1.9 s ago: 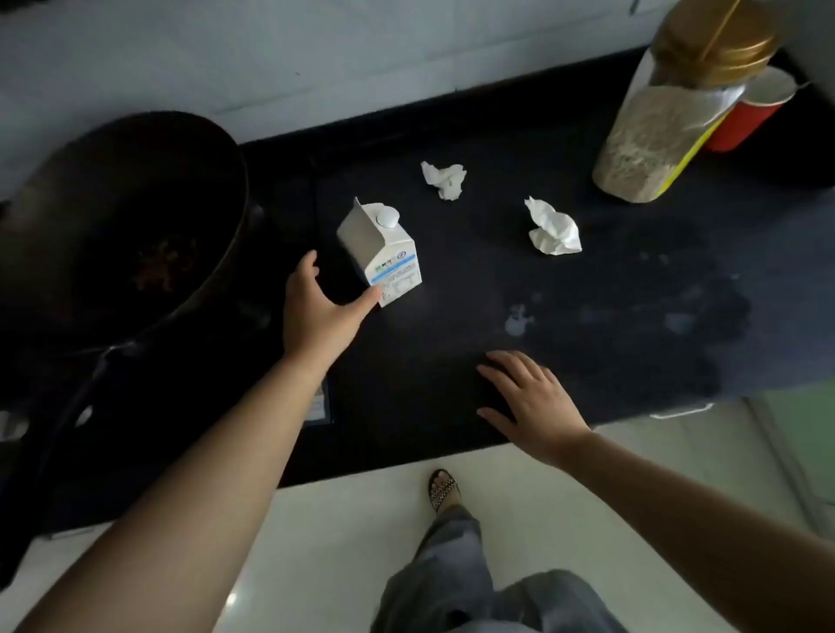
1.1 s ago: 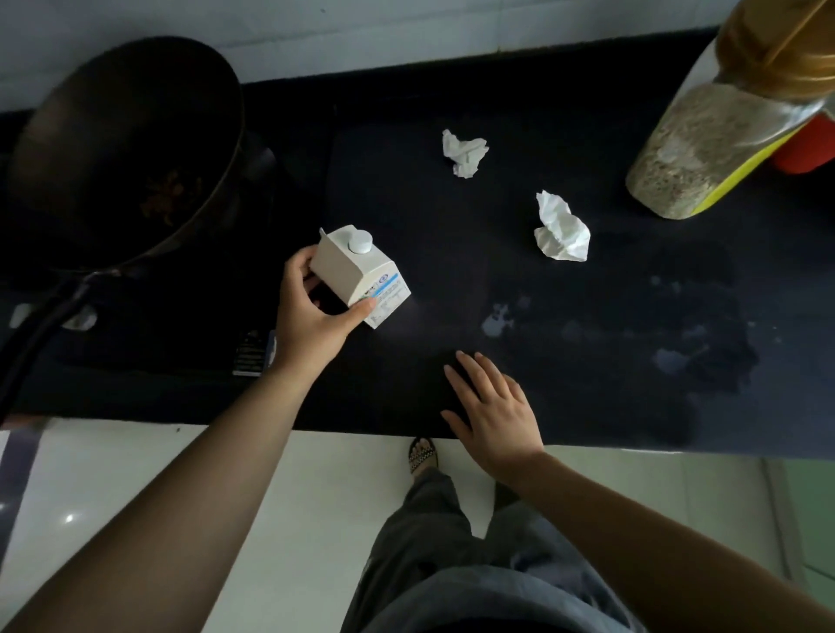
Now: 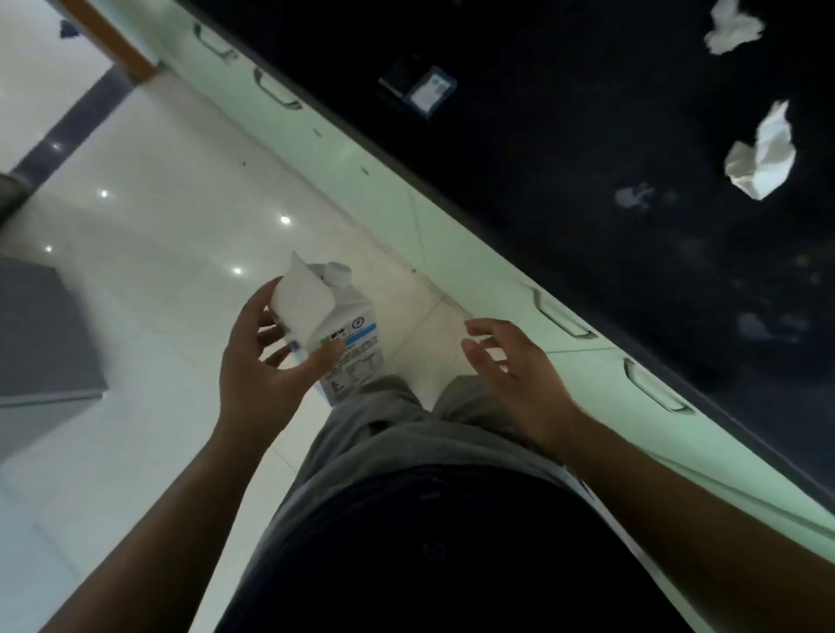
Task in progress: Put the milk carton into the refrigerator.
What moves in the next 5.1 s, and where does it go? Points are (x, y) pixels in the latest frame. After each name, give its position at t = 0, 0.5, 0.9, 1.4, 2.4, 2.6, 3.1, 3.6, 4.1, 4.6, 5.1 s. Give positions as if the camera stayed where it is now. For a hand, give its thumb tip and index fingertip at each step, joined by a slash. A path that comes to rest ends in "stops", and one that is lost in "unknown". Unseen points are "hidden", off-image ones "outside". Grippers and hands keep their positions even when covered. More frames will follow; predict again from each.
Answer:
white and blue milk carton: (329, 328) outside outside outside outside outside outside outside outside outside outside
left hand: (338, 347)/(290, 284) (10, 472)/outside outside outside outside outside outside outside outside outside outside
right hand: (464, 339)/(463, 319) (97, 373)/(120, 356) outside outside outside outside outside outside outside outside outside

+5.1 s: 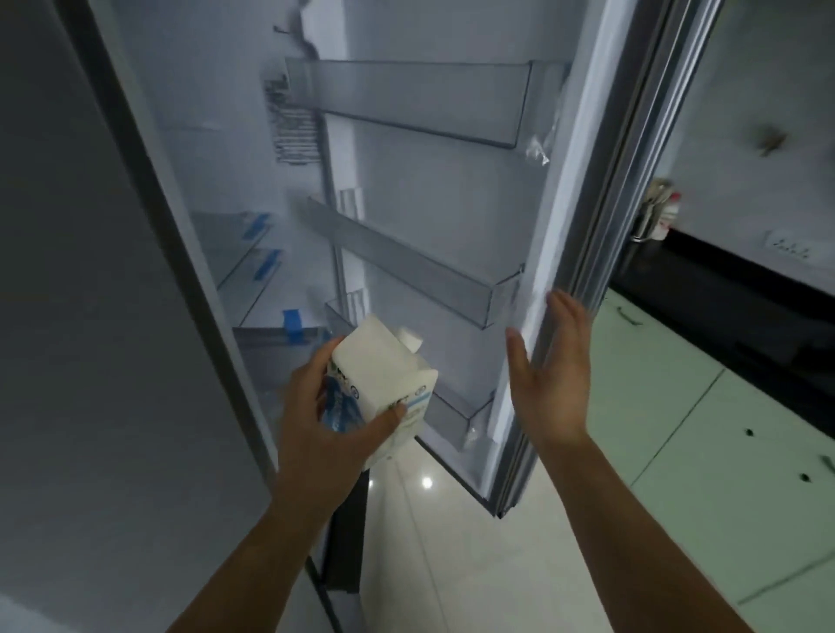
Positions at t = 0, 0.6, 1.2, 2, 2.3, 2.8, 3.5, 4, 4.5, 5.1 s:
white and blue milk carton: (378, 389) (419, 290) (376, 260) (293, 240) (242, 235) (140, 267) (103, 267) (109, 256) (126, 266) (126, 266)
gray upper refrigerator door: (476, 228) (488, 176) (481, 169) (419, 162) (384, 169) (384, 169) (384, 169) (384, 169) (384, 169) (452, 155)
left hand: (403, 410)/(346, 345) (452, 285)/(407, 252) (398, 256)/(371, 218) (319, 231)/(284, 197) (273, 226)/(227, 191) (176, 245)/(86, 226) (133, 242)/(41, 225) (134, 237)/(24, 223) (340, 177)/(318, 171) (452, 188)/(444, 190)
right hand: (513, 327)/(547, 293) (479, 235)/(483, 222) (421, 202)/(416, 190) (351, 194)/(349, 188) (272, 230)/(257, 220) (214, 264)/(195, 268) (219, 260)/(205, 269) (235, 242)/(220, 247) (362, 171)/(350, 160) (480, 185)/(479, 186)

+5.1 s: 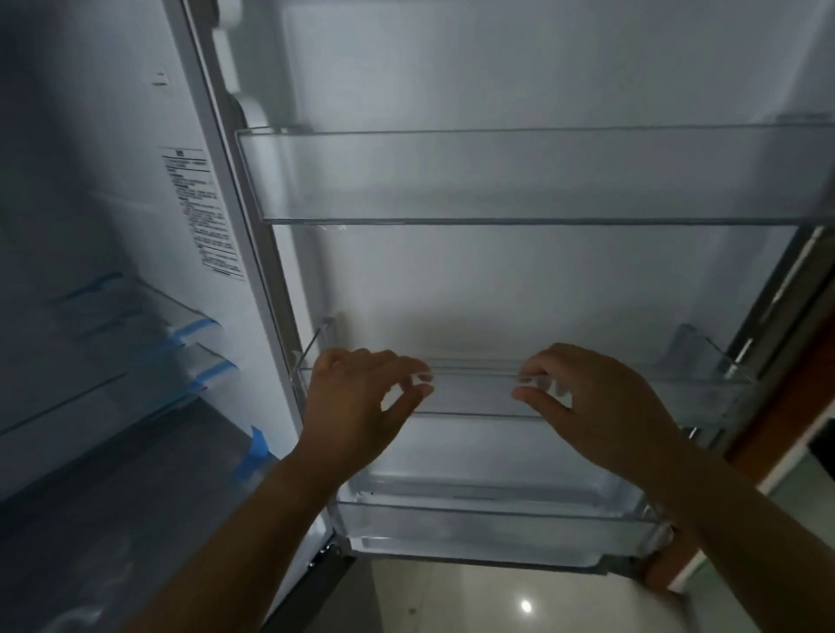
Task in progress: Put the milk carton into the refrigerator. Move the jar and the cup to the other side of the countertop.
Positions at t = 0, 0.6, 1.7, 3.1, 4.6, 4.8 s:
gray upper refrigerator door: (515, 287) (511, 313) (502, 491) outside outside outside
left hand: (430, 382)/(429, 373) (379, 422)/(391, 402) outside unknown
right hand: (511, 388)/(519, 385) (518, 457)/(522, 440) outside unknown

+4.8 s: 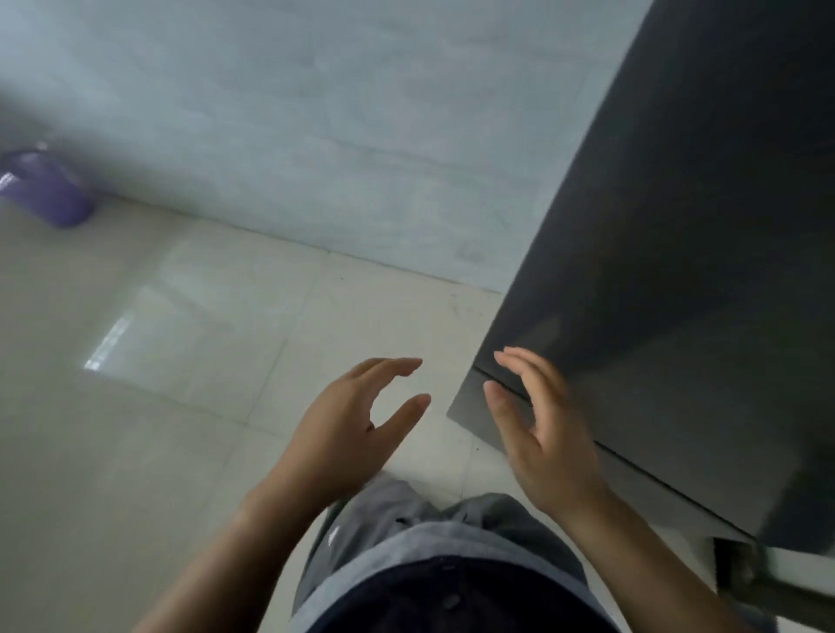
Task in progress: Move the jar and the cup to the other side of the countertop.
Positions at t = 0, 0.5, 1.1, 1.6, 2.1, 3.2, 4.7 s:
left hand: (428, 396)/(429, 357) (135, 471)/(161, 449) outside outside outside unknown
right hand: (492, 385)/(490, 349) (239, 438)/(251, 426) outside outside outside unknown

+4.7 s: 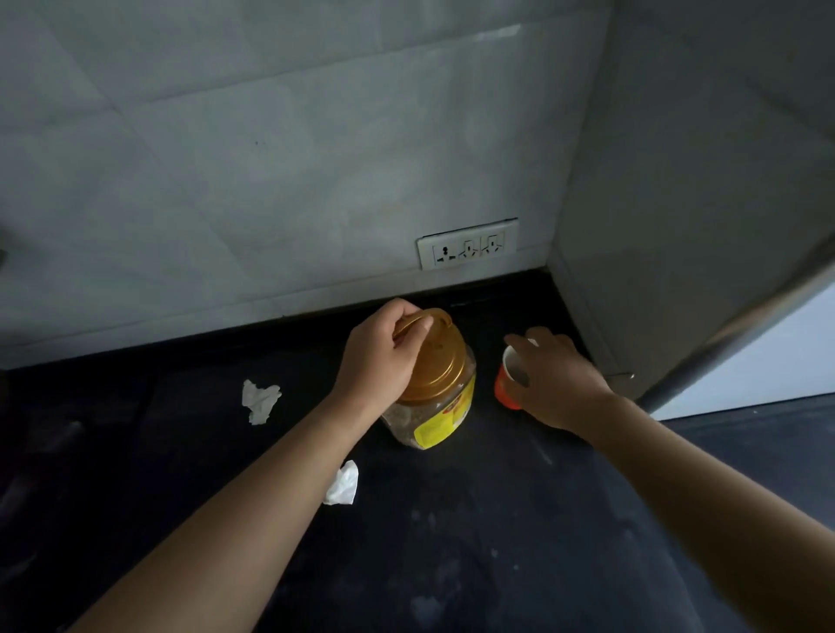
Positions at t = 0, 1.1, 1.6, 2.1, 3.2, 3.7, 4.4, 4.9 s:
clear jar with gold lid and yellow label: (431, 382) outside outside outside outside outside outside outside
red paper cup: (514, 377) outside outside outside outside outside outside outside
metal spoon: (613, 377) outside outside outside outside outside outside outside
left hand: (429, 316)/(430, 321) outside unknown
right hand: (505, 376)/(507, 330) outside outside outside outside outside outside outside

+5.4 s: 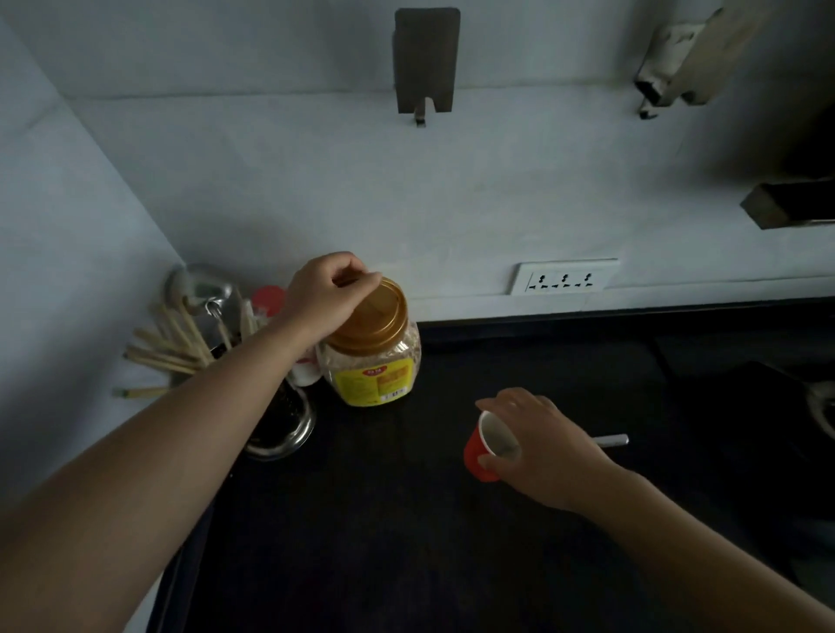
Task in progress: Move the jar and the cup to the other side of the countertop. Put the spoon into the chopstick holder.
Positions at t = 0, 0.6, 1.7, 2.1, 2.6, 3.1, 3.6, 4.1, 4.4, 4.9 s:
red paper cup: (492, 446) (443, 353) stops
metal spoon: (603, 441) (513, 336) (486, 342) (486, 342) (487, 344) (467, 324) (354, 319) (271, 328) (291, 386) (259, 352)
left hand: (381, 273)/(371, 283) (373, 280)/(370, 290) (374, 284)/(369, 280) (445, 325)/(453, 301) (499, 349)/(501, 329) (476, 317)/(481, 311) (351, 289)/(362, 281) (234, 382)/(229, 367) (293, 477)/(287, 446) (313, 518)/(301, 468)
right hand: (474, 453)/(472, 388) (432, 361)/(434, 314) (440, 412)/(436, 372) (503, 467)/(510, 408) (508, 465)/(518, 410) (503, 468)/(515, 415) (392, 372)/(395, 331) (319, 356)/(318, 353) (336, 381)/(331, 376) (276, 337)/(273, 316)

